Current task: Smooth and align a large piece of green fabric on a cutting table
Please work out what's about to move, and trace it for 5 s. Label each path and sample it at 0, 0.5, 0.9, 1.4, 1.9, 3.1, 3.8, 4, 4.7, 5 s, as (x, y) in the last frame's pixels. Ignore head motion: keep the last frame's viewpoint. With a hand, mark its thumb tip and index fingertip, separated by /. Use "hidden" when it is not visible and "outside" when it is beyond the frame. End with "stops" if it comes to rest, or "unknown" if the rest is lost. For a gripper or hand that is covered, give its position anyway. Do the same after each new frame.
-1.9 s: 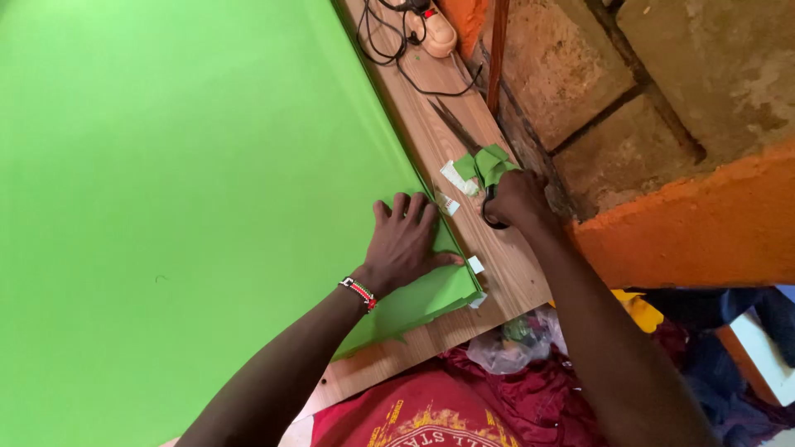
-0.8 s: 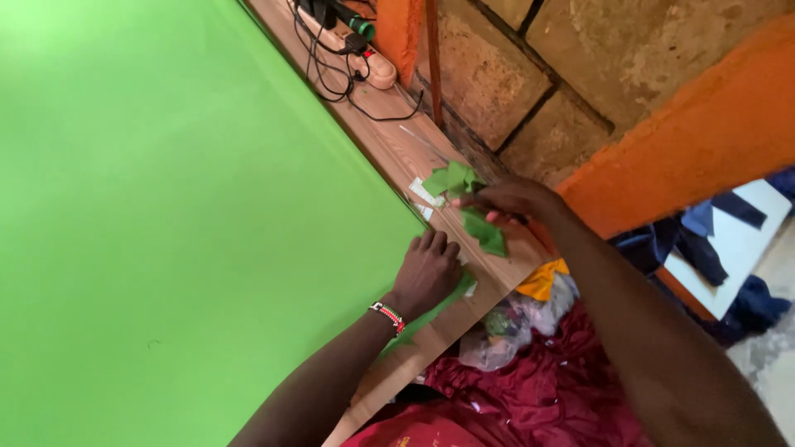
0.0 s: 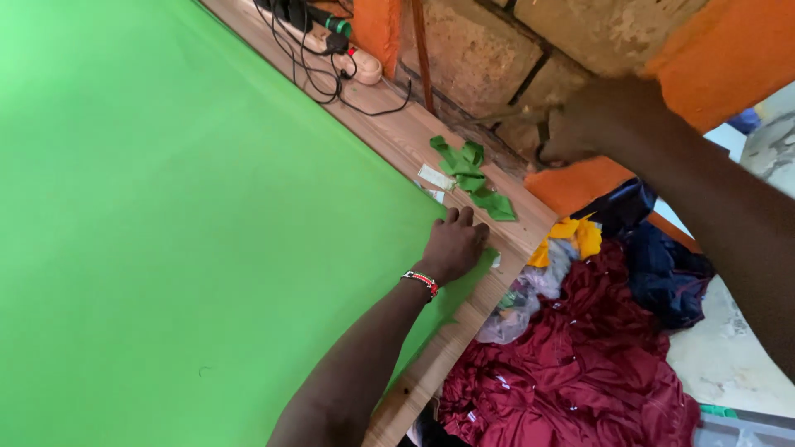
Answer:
large black-handled scissors: (524, 120) (559, 308) (589, 301) (607, 235) (587, 251) (465, 163) (433, 149) stops
left hand: (487, 240)/(480, 235) (488, 242)/(484, 239) (483, 239)/(477, 237) (474, 241)/(483, 251) (481, 246)/(486, 243) (491, 246)/(484, 243) (492, 244)/(485, 236) (489, 245)/(483, 235) (386, 281)/(380, 262) (228, 369)/(216, 372)
right hand: (550, 163)/(557, 114) (547, 339)/(564, 331) (599, 338)/(614, 337) (651, 254)/(662, 232) (635, 270)/(626, 251) (481, 196)/(498, 189) (449, 187)/(481, 176) (404, 192)/(394, 160) (379, 241)/(360, 194) (390, 229)/(369, 186)

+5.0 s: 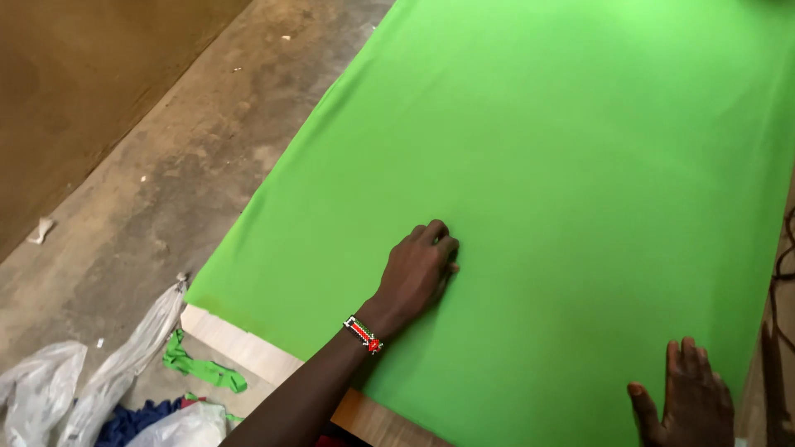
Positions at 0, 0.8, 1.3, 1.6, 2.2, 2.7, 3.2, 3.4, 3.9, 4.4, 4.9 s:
left hand: (449, 264)/(446, 256) (420, 234)/(386, 185) (592, 411)/(600, 313) (615, 409)/(622, 316) (615, 420)/(638, 334) (613, 418)/(626, 332) outside outside outside outside outside
right hand: (634, 386)/(675, 343) (639, 404)/(689, 377) (621, 381)/(660, 340) (624, 374)/(673, 347) outside outside outside outside outside outside outside

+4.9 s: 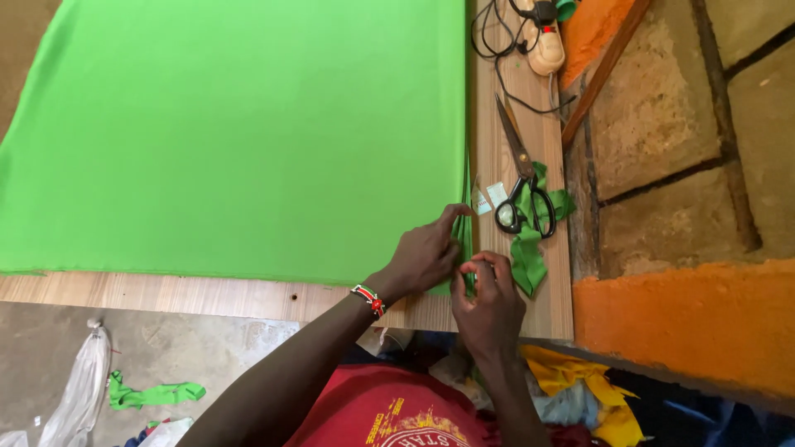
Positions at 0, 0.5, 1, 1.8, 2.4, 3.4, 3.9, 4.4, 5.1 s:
left hand: (455, 244)/(470, 213) (463, 323)/(466, 314) (312, 235)/(317, 216) outside outside outside outside outside outside
right hand: (462, 276)/(465, 271) (400, 219)/(404, 196) (412, 242)/(442, 208) (436, 246)/(461, 213) unknown

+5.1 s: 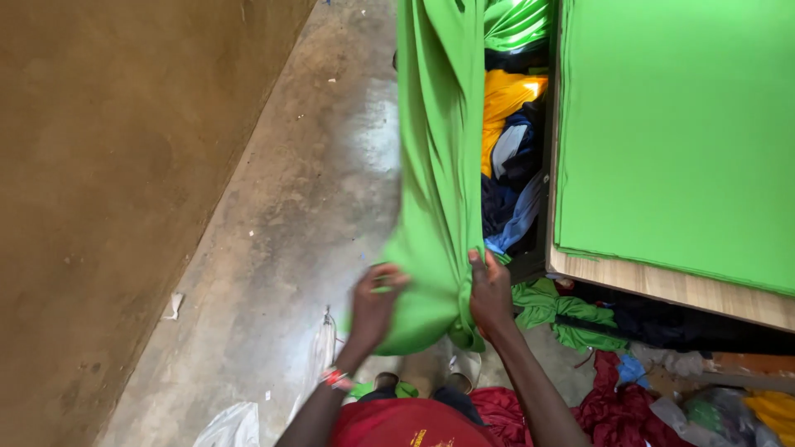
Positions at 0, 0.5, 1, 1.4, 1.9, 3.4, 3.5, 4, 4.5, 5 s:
large green fabric sheet: (440, 174) (456, 116) (449, 146) (439, 146) (431, 137) (430, 193) (424, 192) (436, 191) (459, 202) (441, 188)
left hand: (394, 278)/(386, 270) (451, 184)/(443, 197) (461, 199)/(438, 194) (418, 189)/(416, 210) (391, 183)/(410, 184) (436, 301)/(393, 276) (458, 281)/(427, 271) (447, 258)/(444, 251) (442, 296)/(433, 284) (435, 291)/(433, 290)
right hand: (481, 250)/(471, 255) (460, 268)/(456, 279) (444, 284)/(452, 279) (452, 289)/(459, 278) (474, 241)/(467, 231) (465, 311)/(456, 309) (449, 316)/(441, 312) (495, 339)/(487, 328) (474, 327)/(479, 322) (444, 317)/(454, 314)

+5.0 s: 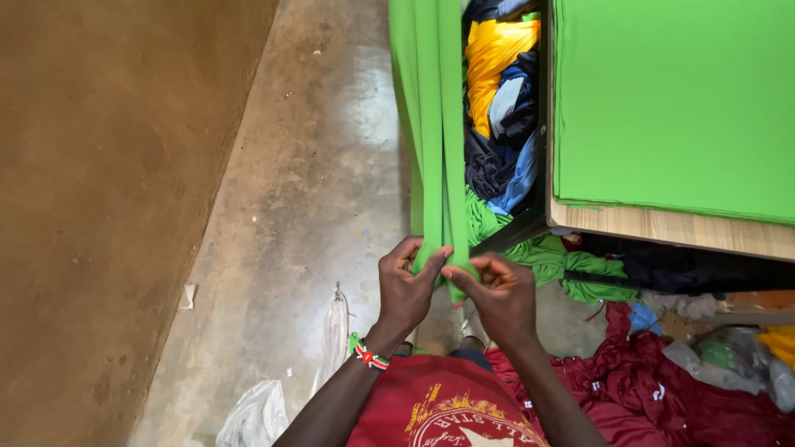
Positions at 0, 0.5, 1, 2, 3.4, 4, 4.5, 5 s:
large green fabric sheet: (435, 137) (424, 145) (434, 140) (432, 120) (418, 91) outside outside outside
left hand: (440, 248)/(437, 247) (442, 259)/(442, 261) (434, 264)/(438, 273) (442, 247)/(438, 263) (418, 229)/(414, 233) (423, 35)/(405, 76) unknown
right hand: (451, 273)/(460, 269) (446, 287)/(453, 281) (442, 281)/(449, 272) (433, 272)/(431, 269) (421, 215)/(428, 222) (479, 79)/(483, 52) (426, 92)/(394, 100) (450, 131)/(446, 132)

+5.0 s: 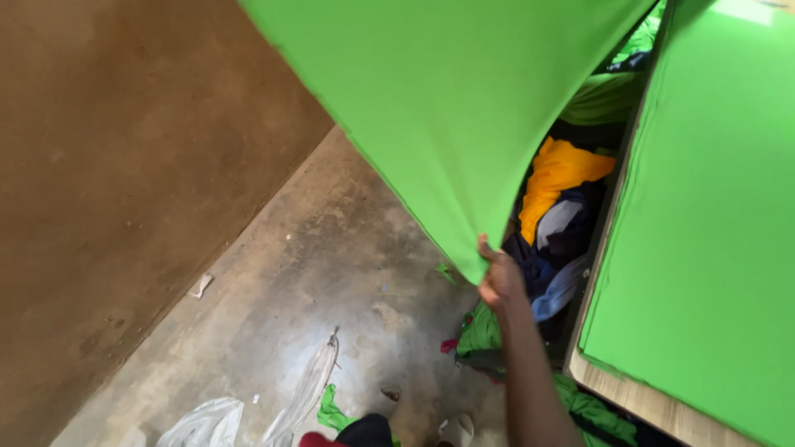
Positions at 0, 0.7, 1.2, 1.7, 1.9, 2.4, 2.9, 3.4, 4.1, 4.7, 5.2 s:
large green fabric sheet: (453, 87) (718, 206) (746, 251) (763, 265) (773, 265) (794, 292) (791, 326) outside outside outside outside
left hand: outside/(54, 26) (404, 170)/(401, 174) unknown
right hand: (483, 240)/(479, 238) outside outside outside outside outside outside outside outside outside outside

